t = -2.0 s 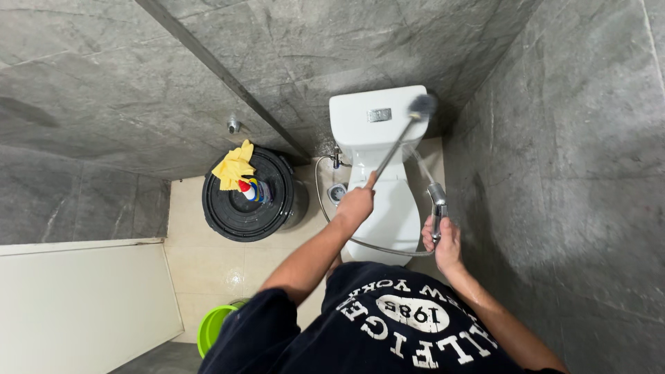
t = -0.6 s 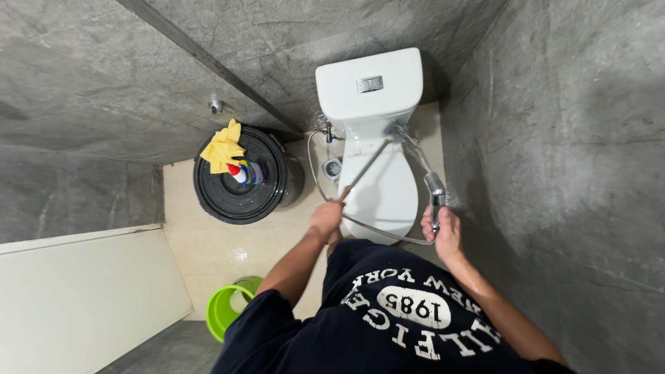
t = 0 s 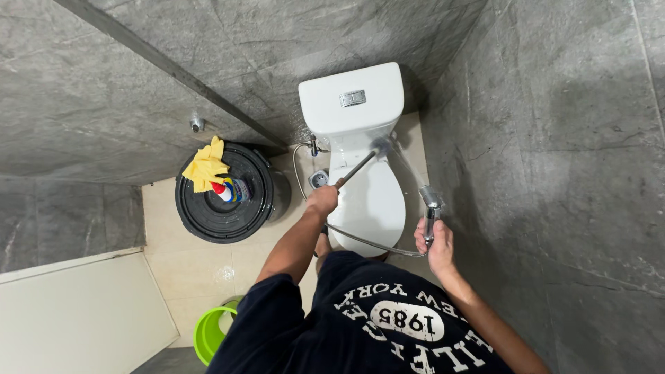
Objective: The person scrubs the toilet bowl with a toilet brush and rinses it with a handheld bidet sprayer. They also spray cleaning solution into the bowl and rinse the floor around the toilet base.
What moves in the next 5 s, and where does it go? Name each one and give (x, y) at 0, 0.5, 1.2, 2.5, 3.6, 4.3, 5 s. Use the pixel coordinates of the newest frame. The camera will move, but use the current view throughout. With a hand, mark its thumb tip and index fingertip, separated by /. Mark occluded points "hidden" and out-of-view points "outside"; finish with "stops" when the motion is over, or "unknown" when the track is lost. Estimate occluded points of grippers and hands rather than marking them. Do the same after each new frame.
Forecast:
long-handled toilet brush: (357, 167) (353, 178) (324, 163) (286, 172) (292, 151) (287, 174) (257, 159)
chrome handheld bidet sprayer: (431, 211) (423, 218) (363, 216) (333, 218) (317, 216) (315, 208) (295, 186)
left hand: (334, 194)/(342, 179) (336, 205)/(338, 193) (292, 192)/(300, 179) (264, 188)/(271, 180) (299, 170)/(301, 173) (287, 193)/(289, 186) (247, 209)/(245, 188)
right hand: (442, 222)/(422, 227) (432, 229)/(413, 233) (368, 231)/(352, 234) (335, 229)/(324, 232) (318, 224)/(312, 233) (316, 217)/(309, 226) (297, 196)/(292, 207)

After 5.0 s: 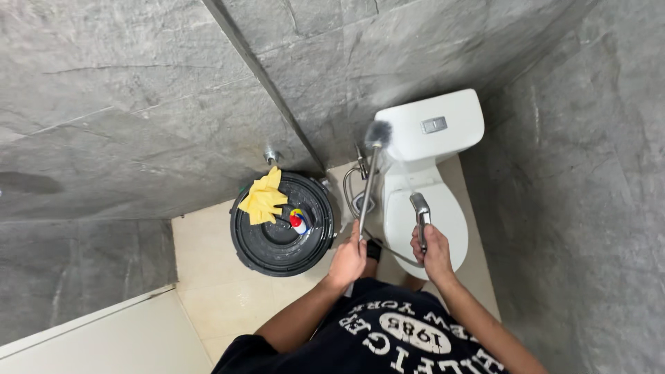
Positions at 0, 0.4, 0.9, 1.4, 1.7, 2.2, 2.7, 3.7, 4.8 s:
long-handled toilet brush: (368, 189) (413, 149) (466, 136) (456, 159) (464, 168) (446, 163) (454, 162) (455, 166) (469, 176)
chrome handheld bidet sprayer: (422, 216) (447, 223) (490, 237) (521, 229) (540, 218) (548, 224) (545, 228) (544, 233) (546, 226)
left hand: (362, 241)/(354, 219) (389, 192)/(389, 171) (439, 151)/(436, 145) (455, 182)/(446, 180) (474, 205)/(469, 213) (452, 174)/(453, 179) (461, 173)/(458, 175) (462, 181)/(454, 172) (474, 208)/(462, 199)
right hand: (430, 227)/(416, 237) (456, 237)/(435, 242) (496, 249)/(470, 251) (532, 236)/(506, 240) (557, 226)/(525, 233) (565, 233)/(532, 240) (564, 236)/(531, 244) (563, 242)/(530, 249) (567, 237)/(534, 246)

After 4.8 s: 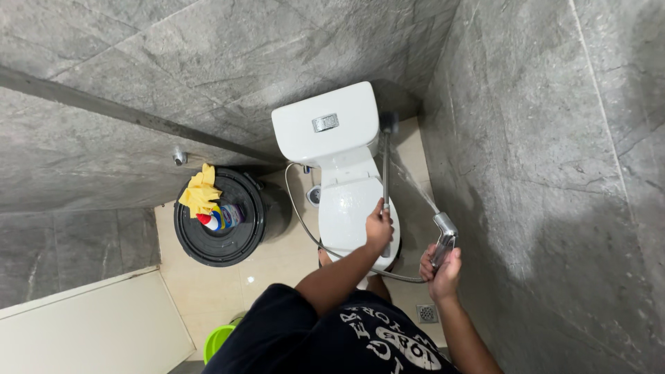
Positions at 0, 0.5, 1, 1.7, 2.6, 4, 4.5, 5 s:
long-handled toilet brush: (387, 177) (385, 187) (379, 197) (367, 177) (317, 191) (292, 199) (271, 206) (264, 212)
chrome handheld bidet sprayer: (445, 236) (446, 235) (445, 238) (437, 236) (374, 266) (330, 258) (324, 253) (320, 256)
left hand: (387, 212)/(382, 201) (386, 222)/(382, 210) (374, 225)/(371, 212) (347, 224)/(346, 208) (293, 220)/(298, 205) (265, 227)/(269, 214) (242, 245)/(246, 230) (237, 243)/(242, 230)
right hand: (462, 250)/(431, 256) (464, 246)/(433, 253) (461, 247)/(431, 254) (454, 246)/(425, 252) (381, 285)/(359, 278) (334, 270)/(321, 270) (328, 265)/(314, 265) (325, 269)/(313, 269)

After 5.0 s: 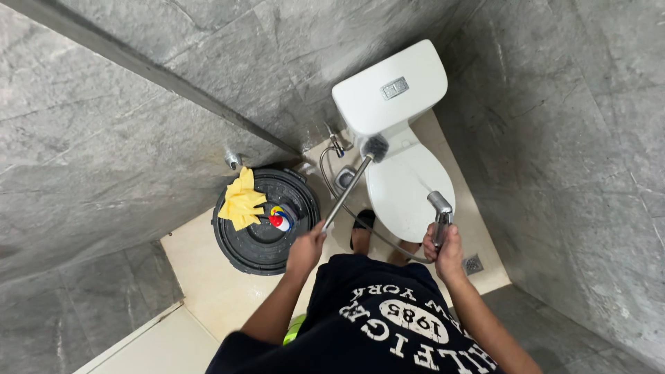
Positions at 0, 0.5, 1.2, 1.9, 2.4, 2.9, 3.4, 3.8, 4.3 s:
long-handled toilet brush: (347, 192) (354, 190) (355, 172) (335, 167) (352, 176) (335, 173) (326, 170) (345, 158) (361, 121)
chrome handheld bidet sprayer: (442, 215) (433, 210) (450, 204) (383, 199) (377, 206) (383, 195) (384, 190) (401, 198) (445, 180)
left hand: (325, 230)/(325, 217) (347, 218)/(344, 212) (372, 177)/(379, 179) (347, 196)/(355, 199) (363, 187)/(376, 193) (344, 195)/(352, 202) (336, 207)/(338, 213) (338, 205)/(333, 207) (346, 164)/(336, 169)
right hand: (457, 224)/(431, 232) (448, 217)/(427, 229) (469, 211)/(447, 226) (389, 211)/(389, 216) (383, 221)/(384, 225) (386, 207)/(384, 213) (389, 205)/(385, 212) (406, 206)/(398, 215) (454, 194)/(441, 203)

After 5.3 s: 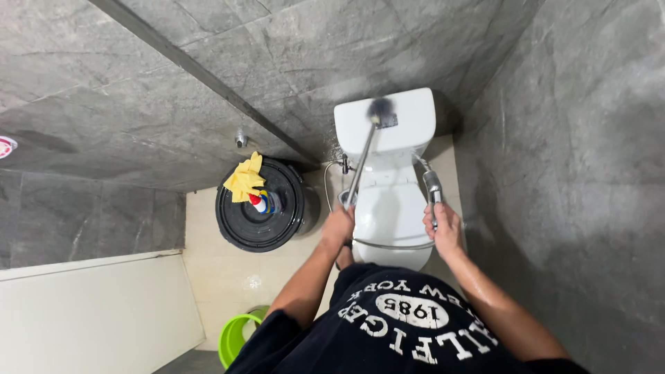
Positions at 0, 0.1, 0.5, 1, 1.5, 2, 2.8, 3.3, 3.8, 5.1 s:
long-handled toilet brush: (363, 161) (366, 173) (371, 174) (415, 113) (373, 200) (399, 174) (284, 213) (330, 195) (328, 193) (310, 209)
chrome handheld bidet sprayer: (433, 194) (435, 192) (434, 197) (450, 199) (448, 200) (422, 210) (338, 220) (338, 255) (334, 264) (365, 258)
left hand: (351, 208)/(340, 212) (351, 216)/(340, 219) (357, 214)/(345, 217) (395, 147)/(383, 151) (343, 240)/(337, 237) (363, 216)/(359, 200) (269, 235)/(276, 219) (324, 208)/(324, 207) (328, 186)/(325, 188) outside
right hand: (440, 204)/(428, 213) (439, 204)/(427, 212) (440, 207)/(428, 216) (455, 210)/(440, 217) (457, 212)/(439, 218) (430, 218)/(415, 226) (341, 227)/(333, 233) (335, 264)/(327, 265) (332, 275)/(324, 274) (372, 267)/(357, 268)

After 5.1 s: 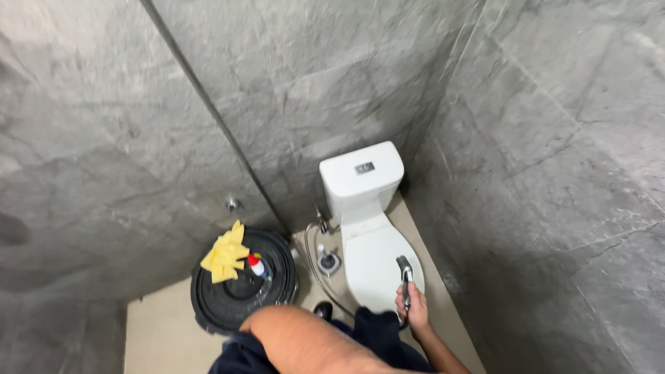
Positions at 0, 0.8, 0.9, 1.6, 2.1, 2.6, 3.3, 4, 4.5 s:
chrome handheld bidet sprayer: (405, 276) (380, 302) (377, 295) (314, 286) (305, 283) (324, 288) (333, 281) (339, 301) (351, 311)
left hand: (424, 316)/(436, 285) (389, 314)/(383, 298) (382, 313)/(380, 300) (314, 302)/(315, 295) (302, 286)/(311, 287) (317, 288)/(325, 288) (329, 285)/(335, 288) (336, 302)/(339, 303) (347, 312)/(347, 311)
right hand: (415, 281)/(400, 290) (381, 319)/(378, 308) (374, 320)/(372, 306) (370, 346)/(378, 350) outside outside outside outside outside

